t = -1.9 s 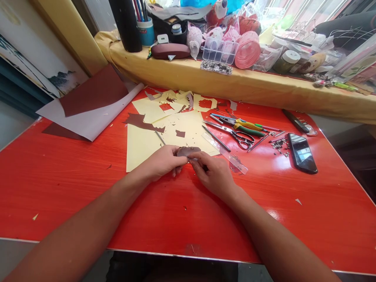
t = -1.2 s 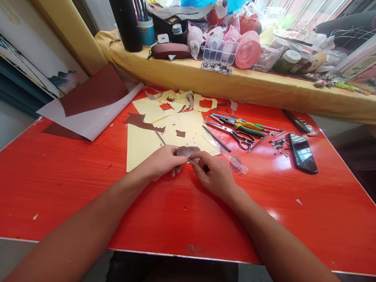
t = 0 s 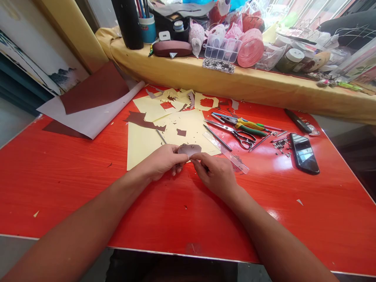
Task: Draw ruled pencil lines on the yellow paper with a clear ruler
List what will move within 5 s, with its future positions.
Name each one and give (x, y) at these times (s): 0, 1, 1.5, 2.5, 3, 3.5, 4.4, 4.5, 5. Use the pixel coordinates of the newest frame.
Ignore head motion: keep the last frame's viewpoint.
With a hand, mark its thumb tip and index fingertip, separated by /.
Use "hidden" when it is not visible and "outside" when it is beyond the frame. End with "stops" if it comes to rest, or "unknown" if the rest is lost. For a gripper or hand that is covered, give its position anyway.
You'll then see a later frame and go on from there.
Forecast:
small brown leather piece: (189, 150) (191, 151) (195, 149) (195, 153) stops
left hand: (187, 163)/(184, 162) (192, 161)/(187, 160) (197, 157)/(191, 157) (198, 159)/(191, 159) (196, 159)/(191, 159) (195, 158)/(190, 159) (196, 160)/(193, 159) stops
right hand: (196, 159)/(191, 162) (196, 157)/(197, 158) (196, 154)/(203, 154) (197, 156)/(199, 160) (197, 155)/(199, 161) (197, 156)/(197, 159) (199, 162)/(199, 161) (200, 162)/(201, 161) (200, 162)/(203, 162)

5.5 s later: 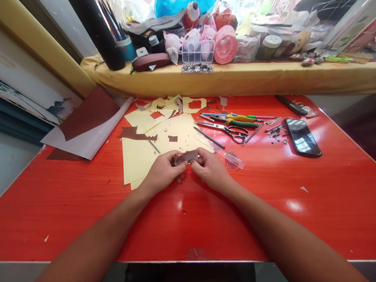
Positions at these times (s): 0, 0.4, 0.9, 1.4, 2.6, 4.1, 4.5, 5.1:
left hand: (189, 165)/(186, 164) (183, 160)/(185, 154) (189, 157)/(186, 155) (186, 161)/(188, 156) (189, 159)/(188, 154) (186, 155)/(184, 147) (187, 156)/(187, 149) (185, 153)/(183, 148)
right hand: (193, 164)/(195, 163) (194, 164)/(197, 166) (190, 157)/(192, 158) (192, 158)/(192, 162) (189, 160)/(188, 156) (194, 153)/(191, 152) stops

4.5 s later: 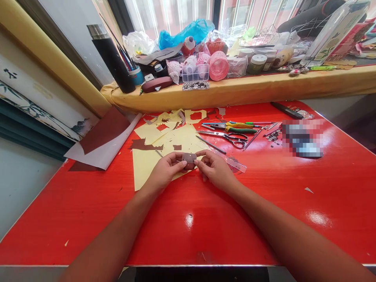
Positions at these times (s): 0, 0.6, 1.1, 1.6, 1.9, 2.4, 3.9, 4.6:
small brown leather piece: (189, 161) (187, 159) (189, 163) (188, 162) (189, 163) (190, 165) (188, 169) (187, 170)
left hand: (190, 161)/(190, 156) (188, 158)/(187, 154) (190, 162)/(190, 158) (190, 160)/(189, 157) (191, 162)/(190, 159) (193, 162)/(191, 161) (192, 163)/(185, 162) (190, 164)/(184, 164)
right hand: (196, 161)/(194, 159) (195, 160)/(193, 159) (194, 165)/(195, 168) (196, 158)/(196, 160) (196, 158)/(196, 159) (196, 160)/(197, 164) (291, 140)/(290, 142) (286, 136)/(286, 138)

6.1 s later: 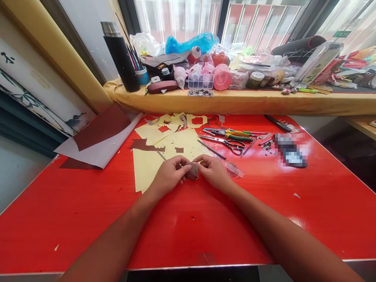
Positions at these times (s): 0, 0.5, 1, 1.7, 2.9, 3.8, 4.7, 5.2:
left hand: (194, 165)/(191, 167) (194, 166)/(191, 165) (193, 165)/(192, 168) (193, 165)/(191, 168) (191, 169)/(190, 172) (192, 170)/(190, 172) (185, 180)/(189, 183) (193, 176)/(190, 180)

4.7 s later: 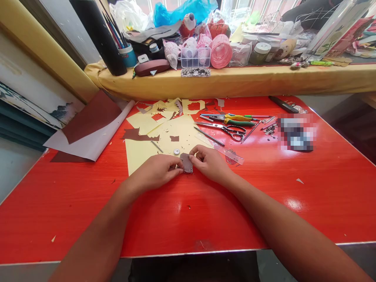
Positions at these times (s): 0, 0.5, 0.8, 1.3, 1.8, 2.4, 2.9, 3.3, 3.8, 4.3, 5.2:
left hand: (180, 170)/(184, 173) (188, 165)/(186, 170) (191, 166)/(187, 169) (193, 165)/(188, 169) (189, 167)/(186, 169) (193, 164)/(189, 169) (185, 151)/(181, 157) (190, 156)/(189, 156) (185, 154)/(183, 156) (188, 157)/(186, 161) (182, 171)/(184, 168)
right hand: (191, 158)/(191, 159) (192, 152)/(190, 154) (220, 148)/(218, 151) (278, 143)/(275, 146) (271, 140)/(270, 139) (270, 141)/(270, 142) (251, 144)/(252, 147) (200, 147)/(203, 151) (182, 150)/(188, 157) (186, 156)/(189, 161) (192, 161)/(191, 165)

